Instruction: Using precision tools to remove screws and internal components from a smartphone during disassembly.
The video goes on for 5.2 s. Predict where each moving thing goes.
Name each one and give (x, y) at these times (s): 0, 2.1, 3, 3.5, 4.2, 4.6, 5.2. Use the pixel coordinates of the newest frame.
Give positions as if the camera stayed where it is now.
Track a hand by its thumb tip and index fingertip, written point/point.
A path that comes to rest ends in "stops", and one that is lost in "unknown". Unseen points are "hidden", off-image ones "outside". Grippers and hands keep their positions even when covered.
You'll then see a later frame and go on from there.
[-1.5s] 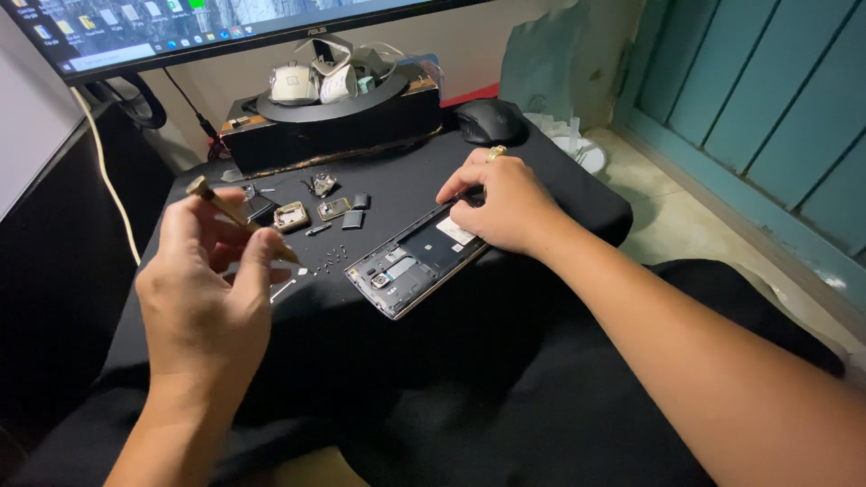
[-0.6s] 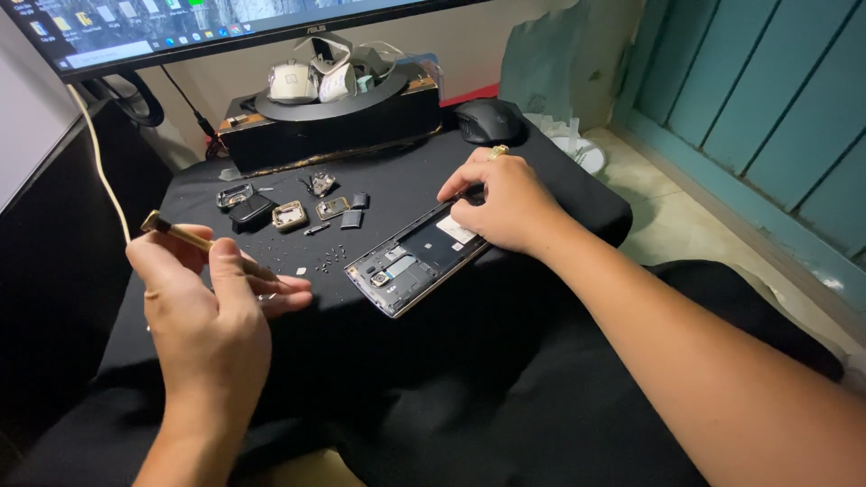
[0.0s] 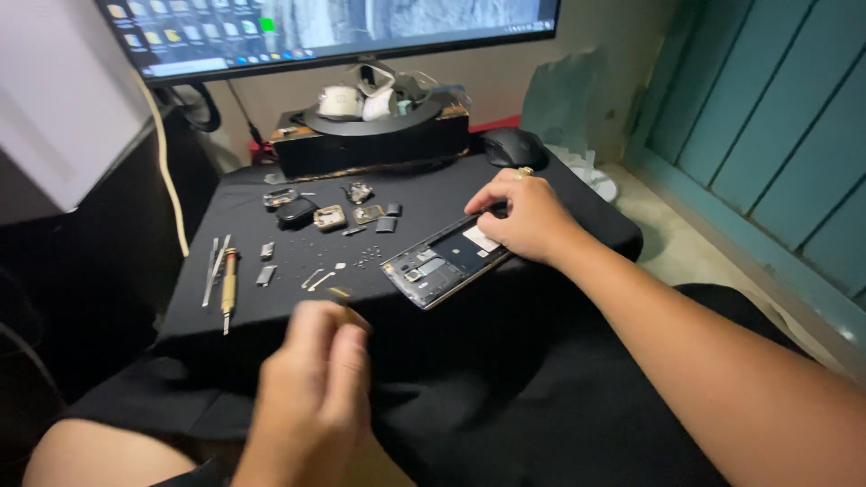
opened black smartphone: (453, 258) (456, 261) (464, 252) (479, 254) (456, 261) (454, 262) (470, 257)
slim gold precision screwdriver: (346, 311) (129, 465) (343, 356) (354, 365) (302, 294) (229, 234) (362, 274)
left hand: (355, 333)/(364, 336) (151, 419)/(205, 457) (328, 316)/(357, 358) (343, 324)/(371, 361) (328, 297)/(319, 276) (249, 236)/(248, 219) (373, 286)/(372, 304)
right hand: (486, 217)/(467, 215) (492, 217)/(473, 213) (461, 281)/(454, 224) (454, 237)/(503, 191) (449, 232)/(458, 209) (456, 235)/(457, 204) (458, 241)/(458, 200)

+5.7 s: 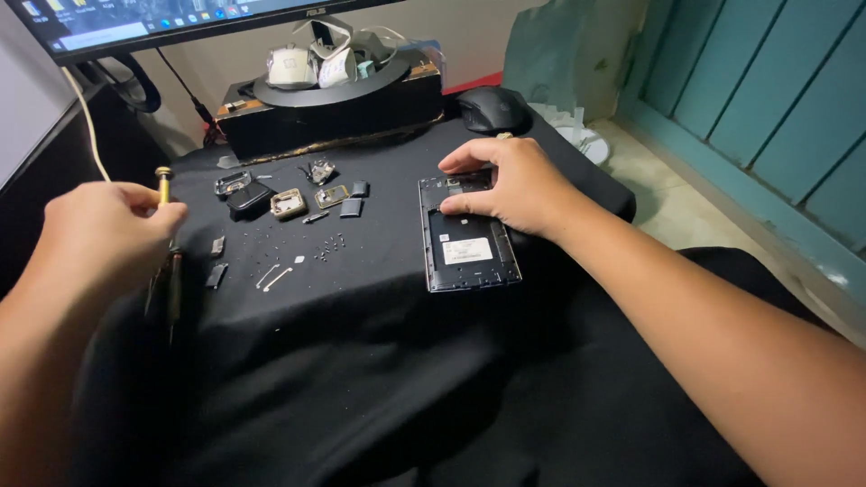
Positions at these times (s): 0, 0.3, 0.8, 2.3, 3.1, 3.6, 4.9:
opened black smartphone: (463, 227) (466, 230) (464, 227) (461, 219) (458, 222) (455, 225) (446, 237)
slim gold precision screwdriver: (160, 223) (178, 200) hidden (198, 204) stops
left hand: (185, 204)/(176, 215) (195, 194)/(182, 199) (258, 186)/(265, 163) (488, 276)/(461, 258) (481, 289)/(463, 269) (439, 283)/(452, 266) (414, 256)/(388, 278)
right hand: (443, 212)/(442, 173) (444, 211)/(443, 172) (446, 206)/(444, 168) (444, 202)/(446, 174) (485, 172)/(450, 160) (476, 176)/(445, 173) (466, 183)/(439, 183)

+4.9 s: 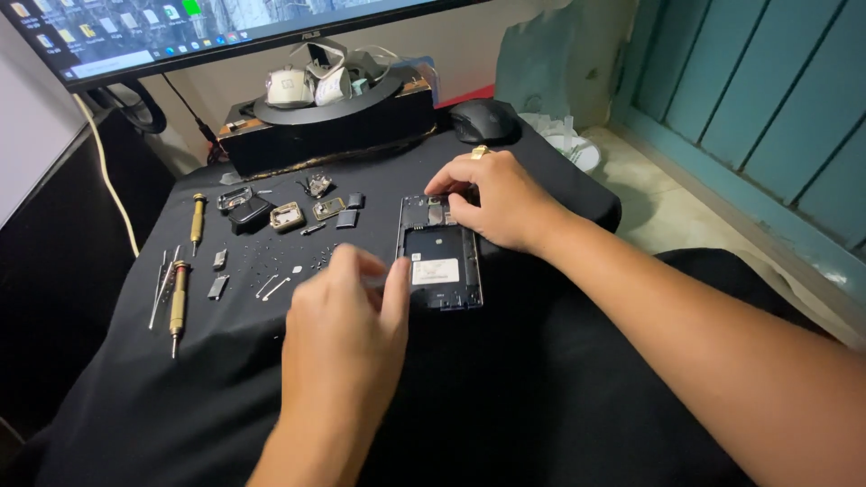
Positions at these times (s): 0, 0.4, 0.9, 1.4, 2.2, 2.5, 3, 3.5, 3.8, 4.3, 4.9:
opened black smartphone: (438, 248) (438, 250) (440, 274) stops
left hand: (405, 267)/(381, 289) (402, 259)/(388, 269) (405, 278)/(425, 316) (410, 287)/(440, 317) (411, 307)/(447, 337) (443, 324)/(458, 337) (458, 316)/(461, 334) (485, 298)/(490, 321) (498, 305)/(511, 322) (508, 302)/(527, 327) (509, 304)/(531, 334)
right hand: (456, 195)/(430, 196) (451, 201)/(432, 198) (446, 218)/(420, 215) stops

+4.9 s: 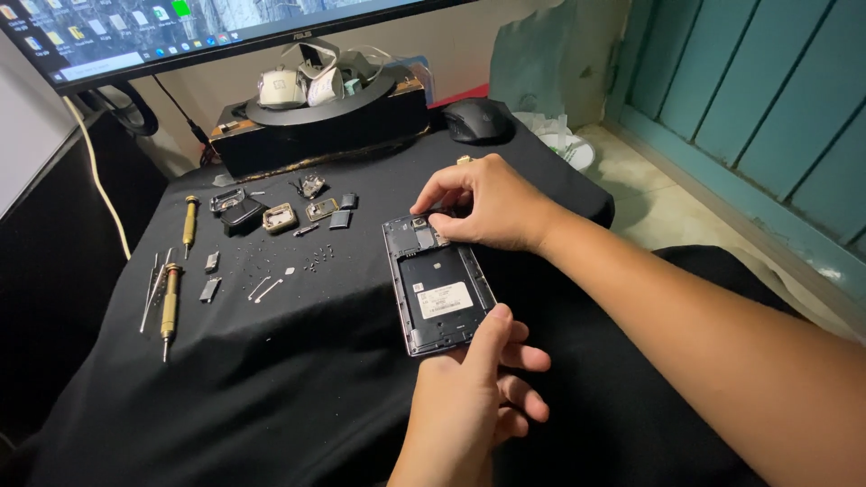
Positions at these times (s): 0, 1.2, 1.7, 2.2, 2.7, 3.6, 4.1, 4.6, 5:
opened black smartphone: (438, 277) (432, 272) (428, 271) (426, 271) (427, 272) (440, 246) (440, 223) (444, 235) (446, 232)
left hand: (504, 304)/(527, 334) (430, 300)/(464, 324) (401, 306)/(447, 316) (385, 303)/(448, 323) (390, 301)/(433, 320) (471, 277)/(522, 294) (281, 297)/(309, 293) (165, 238)/(166, 248) (189, 215)/(147, 234)
right hand: (438, 222)/(416, 217) (438, 217)/(419, 215) (437, 219)/(419, 216) (437, 218)/(419, 216) (438, 218)/(420, 215) (389, 234)/(418, 192) (422, 245)/(388, 205) (393, 264)/(384, 224) (394, 278)/(383, 225)

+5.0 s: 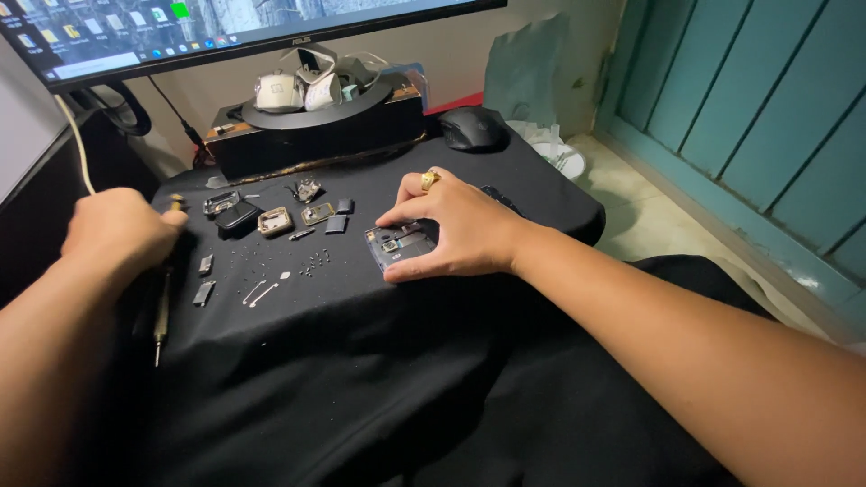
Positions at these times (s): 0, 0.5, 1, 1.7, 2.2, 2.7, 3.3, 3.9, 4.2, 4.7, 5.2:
opened black smartphone: (440, 235) (434, 241) (434, 242) (433, 245) (428, 248) stops
slim gold precision screwdriver: (176, 216) (200, 223) (231, 226) (344, 202) (342, 207) (338, 207) (339, 209) (317, 202) (304, 206) (320, 211) (351, 200)
left hand: (181, 215)/(137, 234) (220, 228)/(143, 191) (256, 236)/(194, 187) (351, 205)/(314, 181) (350, 206)/(308, 179) (343, 208)/(300, 180) (344, 213)/(303, 182) (330, 205)/(277, 167) (309, 208)/(256, 157) (321, 215)/(283, 156) (350, 202)/(345, 140)
right hand: (389, 281)/(377, 228) (388, 282)/(369, 243) (387, 271)/(371, 244) (387, 235)/(383, 221) (394, 224)/(395, 223) (396, 233)/(404, 231) (398, 234)/(407, 230) (391, 251)/(390, 225) (391, 258)/(389, 246) (392, 261)/(390, 248) (389, 251)/(382, 247)

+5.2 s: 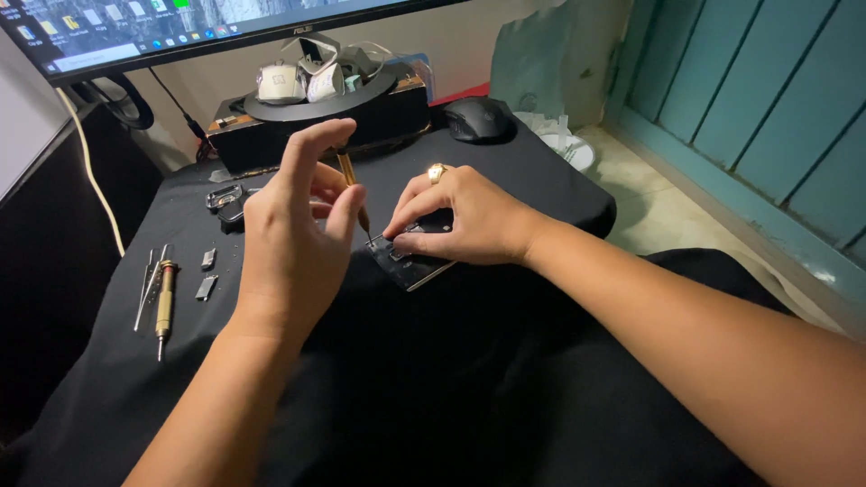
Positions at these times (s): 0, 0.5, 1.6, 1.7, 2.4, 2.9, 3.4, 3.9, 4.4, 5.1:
slim gold precision screwdriver: (355, 192) (349, 192) (350, 191) (318, 198) (242, 227) (244, 225) (330, 198) (334, 203) (340, 203) (343, 225)
left hand: (354, 195)/(349, 131) (351, 196)/(342, 131) (356, 207)/(340, 131) (329, 197)/(287, 130) (252, 226)/(194, 193) (255, 225)/(199, 192) (332, 203)/(288, 162) (337, 206)/(294, 166) (343, 204)/(300, 167) (356, 231)/(301, 165)
right hand: (394, 246)/(387, 242) (397, 238)/(386, 239) (397, 238)/(386, 238) (399, 237)/(388, 240) (403, 230)/(396, 236) (404, 227)/(397, 233) (399, 235)/(396, 227) (399, 229)/(399, 229) stops

